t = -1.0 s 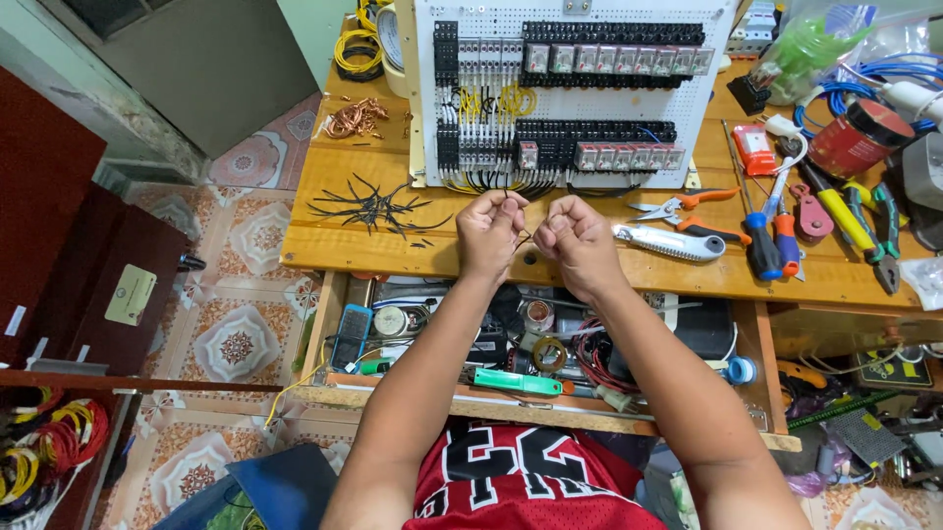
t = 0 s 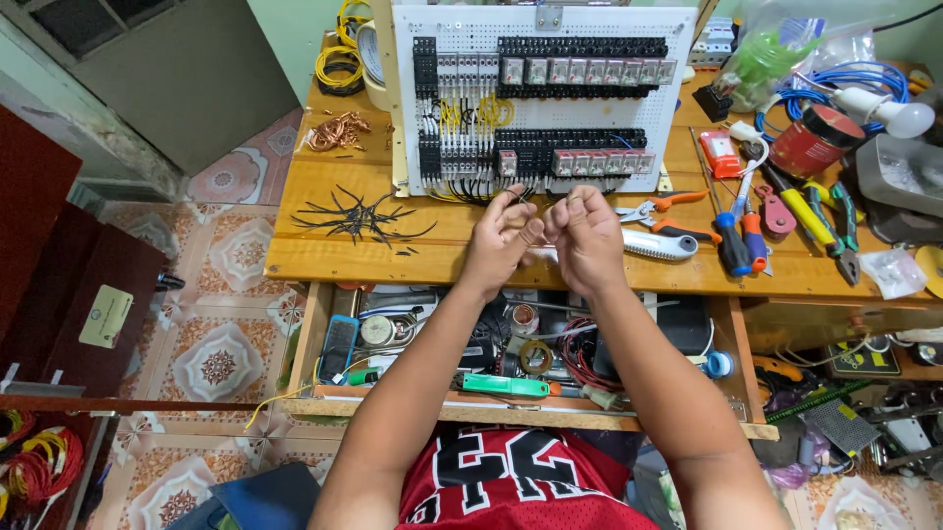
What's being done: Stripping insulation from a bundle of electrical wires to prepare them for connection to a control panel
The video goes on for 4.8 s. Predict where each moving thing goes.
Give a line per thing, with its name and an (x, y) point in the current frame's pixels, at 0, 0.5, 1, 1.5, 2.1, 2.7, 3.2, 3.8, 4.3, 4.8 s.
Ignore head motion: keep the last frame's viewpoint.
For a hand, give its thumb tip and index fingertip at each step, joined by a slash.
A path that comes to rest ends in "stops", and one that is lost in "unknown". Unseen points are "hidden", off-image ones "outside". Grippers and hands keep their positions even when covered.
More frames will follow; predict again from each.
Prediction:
left hand: (542, 217)/(521, 191) (526, 217)/(530, 216) (525, 215)/(524, 212) (531, 222)/(533, 219) (529, 220)/(530, 219) (529, 218)/(528, 218) (526, 220)/(526, 219) (526, 218)/(525, 218) (516, 212)/(516, 212) (524, 219)/(523, 218)
right hand: (574, 199)/(573, 203) (586, 195)/(585, 195) (605, 185)/(602, 178) (534, 219)/(561, 196) (550, 212)/(557, 217) (552, 213)/(555, 220) (562, 206)/(574, 189) (542, 219)/(544, 213) (550, 215)/(551, 214) (544, 219)/(554, 202)

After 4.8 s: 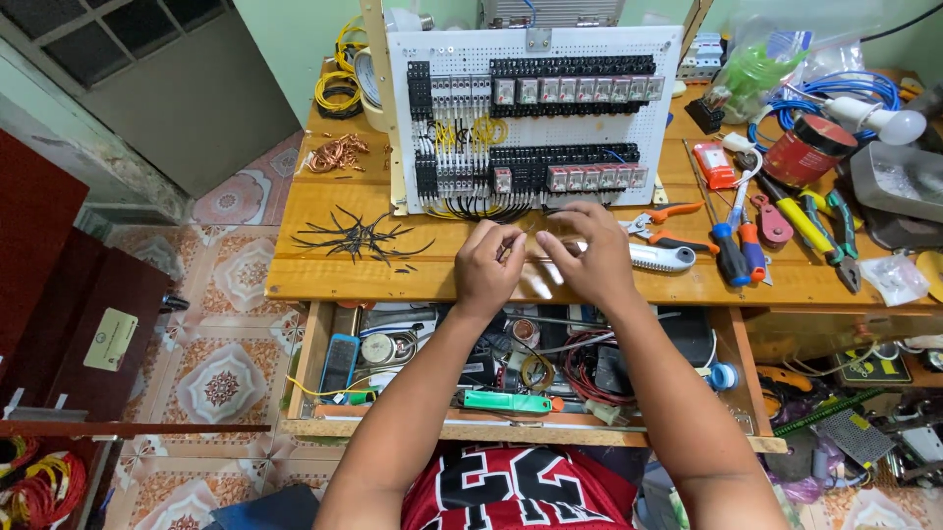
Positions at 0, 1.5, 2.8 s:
right hand: (540, 234)/(550, 217) (531, 249)/(534, 236) (542, 241)/(545, 241)

